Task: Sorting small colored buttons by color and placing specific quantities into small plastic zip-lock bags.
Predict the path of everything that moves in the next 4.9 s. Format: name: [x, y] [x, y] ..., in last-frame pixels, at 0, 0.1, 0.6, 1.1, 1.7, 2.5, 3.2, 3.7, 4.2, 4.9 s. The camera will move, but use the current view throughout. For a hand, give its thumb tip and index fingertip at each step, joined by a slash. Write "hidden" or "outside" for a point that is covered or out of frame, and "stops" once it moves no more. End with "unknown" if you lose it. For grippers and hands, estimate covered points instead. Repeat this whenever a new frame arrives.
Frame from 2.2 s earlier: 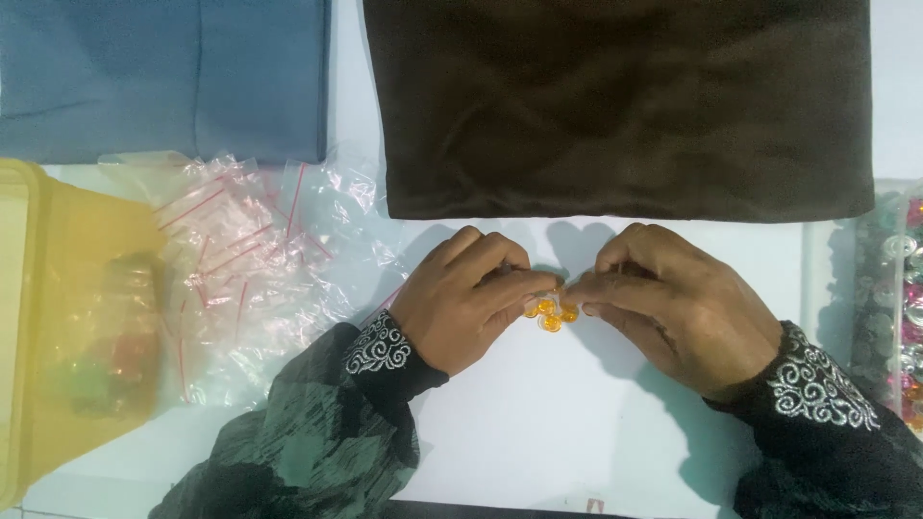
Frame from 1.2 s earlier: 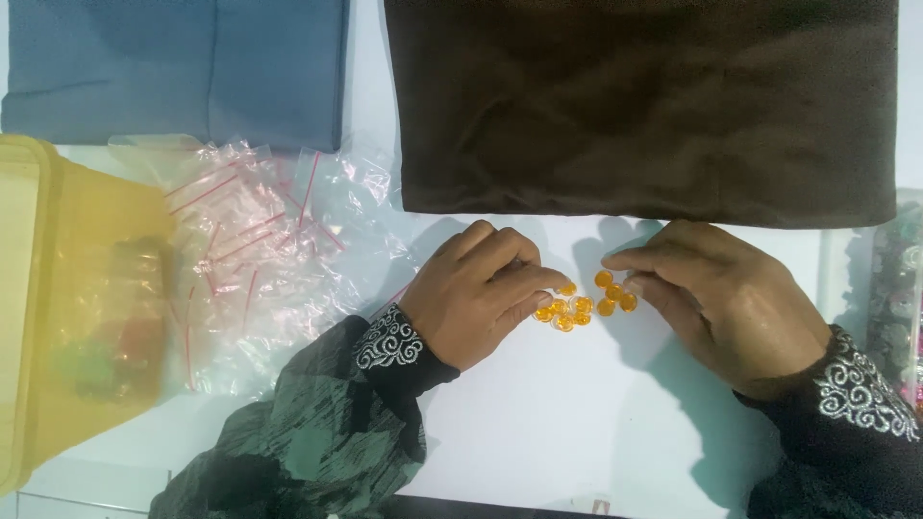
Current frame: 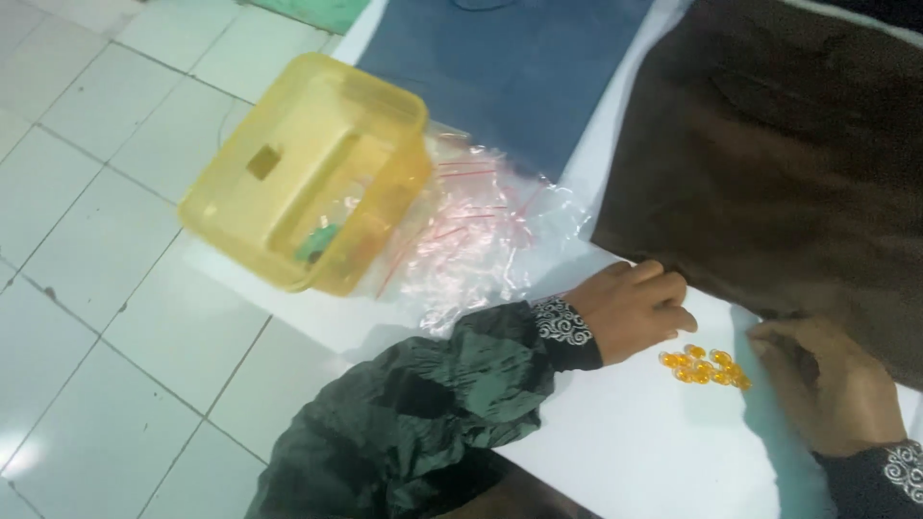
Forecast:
small clear zip-lock bag: hidden hidden [560, 275] [560, 275] [650, 252] [718, 266] [700, 282] [689, 299] [686, 300] [699, 294]
left hand: [671, 327]/[684, 324] [671, 332]/[687, 323] [582, 210]/[597, 191] [485, 159]/[494, 134] [535, 196]/[553, 171] [727, 262]/[717, 254] [761, 296]/[736, 293] [741, 295]/[719, 297] [726, 296]/[718, 301] [733, 312]/[755, 267]
right hand: [767, 350]/[757, 336] [767, 348]/[758, 336] [766, 348]/[756, 335] [558, 273]/[570, 226] [670, 249]/[673, 240] [753, 313]/[757, 303] [766, 315]/[775, 297] [748, 320]/[761, 308] [727, 328]/[740, 326] [744, 321]/[747, 319]

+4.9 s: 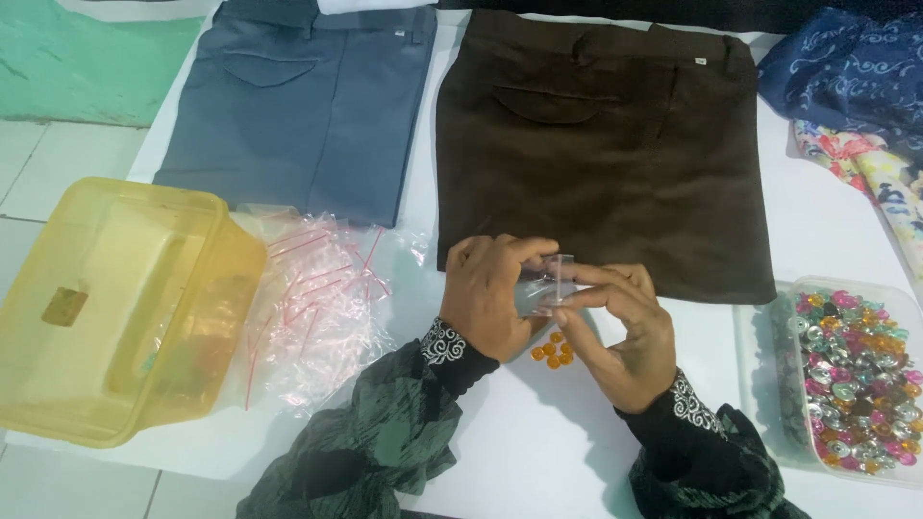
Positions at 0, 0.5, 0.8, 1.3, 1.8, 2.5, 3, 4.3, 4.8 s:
small clear zip-lock bag: [542, 284] [546, 281] [544, 285] [551, 265] [550, 264] [536, 289] hidden [518, 282] [521, 285]
left hand: [556, 298]/[548, 258] [536, 285]/[549, 251] [542, 288]/[550, 255] [519, 244]/[525, 217] [520, 242]/[523, 225] [569, 314]/[561, 246] [551, 282]/[549, 263] [560, 286]/[548, 278] [560, 293]/[550, 285]
right hand: [554, 309]/[556, 306] [559, 305]/[559, 301] [559, 308]/[556, 294] [569, 297]/[563, 293] [576, 290]/[571, 283] [537, 332]/[527, 299] [525, 345]/[518, 306] [587, 340]/[572, 320] [583, 316]/[577, 305]

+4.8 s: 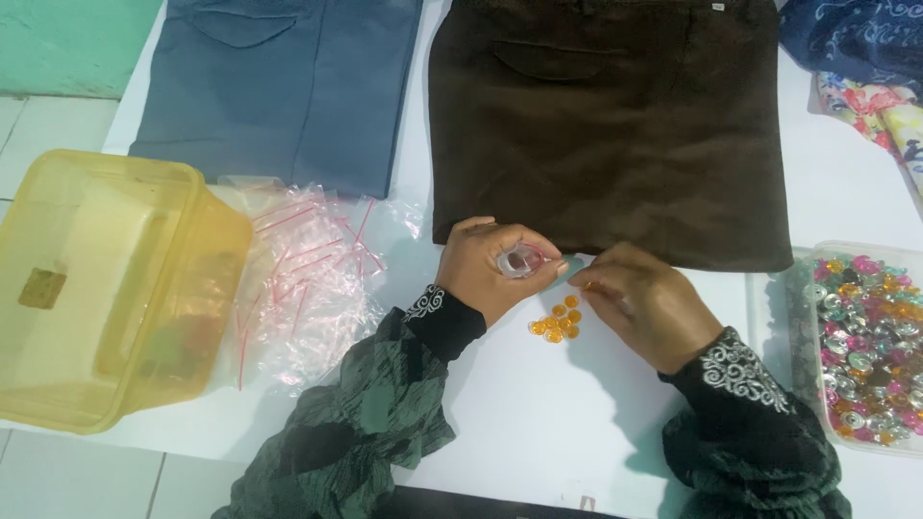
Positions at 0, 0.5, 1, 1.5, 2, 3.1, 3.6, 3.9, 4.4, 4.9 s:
small clear zip-lock bag: [521, 261] [536, 285] [517, 257] [521, 260] [539, 287] [517, 256] [529, 266] [542, 287] [517, 257] [517, 258]
bunch of orange buttons: [557, 321] [557, 321] [550, 322] [548, 326] [548, 326] [547, 336] [545, 332] [545, 332] [539, 330] [569, 333]
left hand: [562, 268]/[551, 260] [567, 288]/[545, 282] [556, 262]/[547, 254] [561, 268]/[548, 258] [573, 299]/[546, 288] [559, 262]/[548, 252] [561, 278]/[553, 262] [573, 296]/[558, 280] [555, 262]/[546, 251] [554, 265]/[546, 253]
right hand: [587, 292]/[580, 280] [561, 281]/[549, 273] [572, 317]/[558, 296] [576, 295]/[569, 283] [551, 303]/[548, 292] [559, 313]/[545, 308] [586, 277]/[579, 274] [566, 293]/[567, 289] [534, 341]/[527, 317] [558, 297]/[549, 293]

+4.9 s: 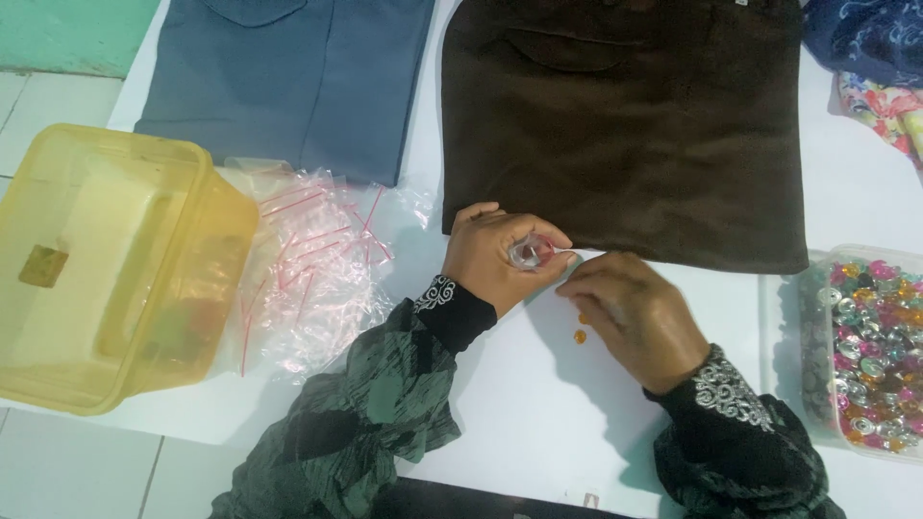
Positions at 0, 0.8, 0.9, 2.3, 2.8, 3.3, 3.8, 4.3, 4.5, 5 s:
small clear zip-lock bag: [531, 252] [529, 251] [529, 253] [557, 283] [566, 265] [574, 282] [595, 261] [592, 258] [593, 259] [610, 253]
bunch of orange buttons: [581, 330] [580, 339] hidden hidden hidden [558, 302] [558, 288] [572, 283] [572, 286] [589, 284]
left hand: [569, 261]/[562, 248] [568, 260]/[563, 245] [570, 263]/[563, 249] [581, 297]/[575, 272] [594, 304]/[595, 235] [583, 250]/[594, 245] [601, 310]/[599, 268] [603, 308]/[600, 264] [600, 306]/[601, 264] [597, 288]/[605, 263]
right hand: [571, 293]/[563, 290] [577, 344]/[570, 318] [575, 337]/[569, 329] [582, 289]/[575, 283] [589, 278]/[599, 263] [602, 266]/[607, 266] [633, 244]/[633, 249] [620, 254]/[621, 259] [619, 256]/[624, 256] [649, 240]/[646, 251]

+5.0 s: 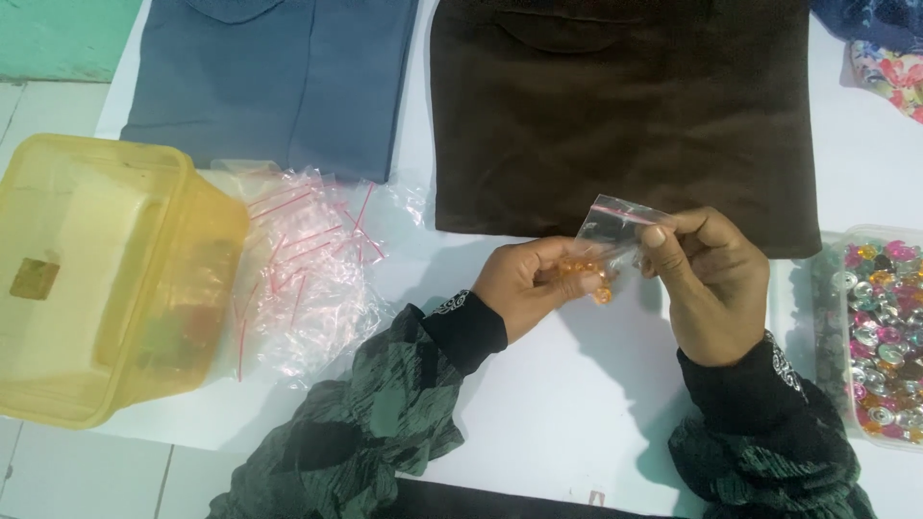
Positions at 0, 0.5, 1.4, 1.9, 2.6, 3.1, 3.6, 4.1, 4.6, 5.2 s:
small clear zip-lock bag: [609, 245] [608, 237] [603, 254] [581, 268] [576, 258] [590, 253] [586, 262] [581, 264] [617, 228] [614, 207]
bunch of orange buttons: [587, 278] [595, 282] [587, 287] [572, 291] [559, 281] [566, 269] [575, 291] [567, 295] [591, 278] [588, 245]
left hand: [596, 282]/[604, 255] [587, 266]/[599, 248] [588, 250]/[592, 231] [602, 266]/[599, 249] [586, 241]/[589, 235] [608, 282]/[599, 219] [587, 247]/[593, 230] [581, 240]/[582, 258] [593, 267]/[590, 234] [598, 271]/[586, 226]
right hand: [649, 230]/[646, 241] [614, 259]/[626, 237] [598, 249]/[602, 248] [600, 258]/[604, 255] [606, 252]/[608, 255] [619, 243]/[610, 237] [609, 248]/[618, 247] [619, 244]/[606, 260] [628, 230]/[624, 239] [609, 248]/[614, 233]

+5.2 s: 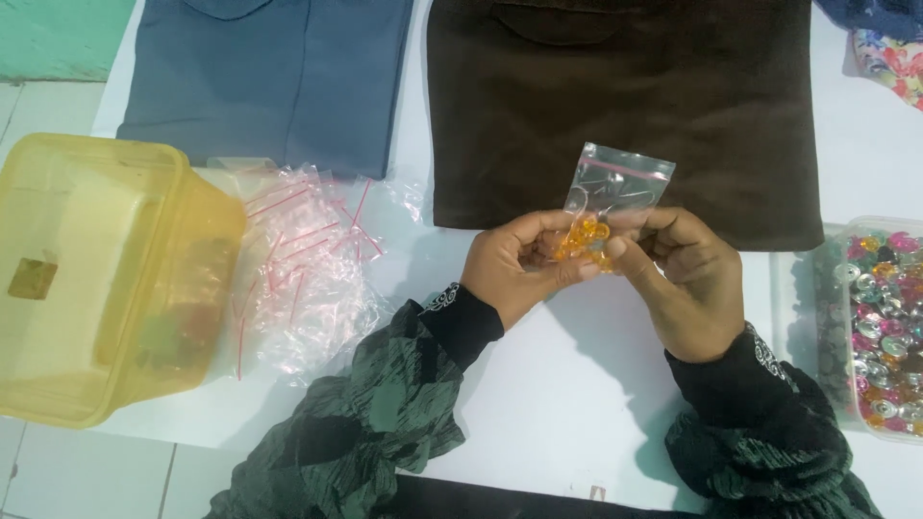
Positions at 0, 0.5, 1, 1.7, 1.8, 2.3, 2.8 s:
small clear zip-lock bag: [611, 202] [615, 214] [609, 229] [593, 265] [519, 280] [18, 262] [174, 263]
bunch of orange buttons: [586, 241] [588, 250] [576, 258] [481, 291] [465, 297] [55, 316] [177, 279]
left hand: [596, 267]/[583, 221] [583, 243]/[584, 232] [589, 276]/[589, 238] [553, 306]/[557, 267] [480, 331]/[484, 290] [47, 291]/[25, 260] [154, 290]/[158, 225]
right hand: [606, 244]/[611, 228] [605, 244]/[609, 232] [625, 231]/[624, 217] [622, 256]/[613, 254] [552, 267]/[549, 256] [47, 245]/outside [99, 214]/[104, 207]

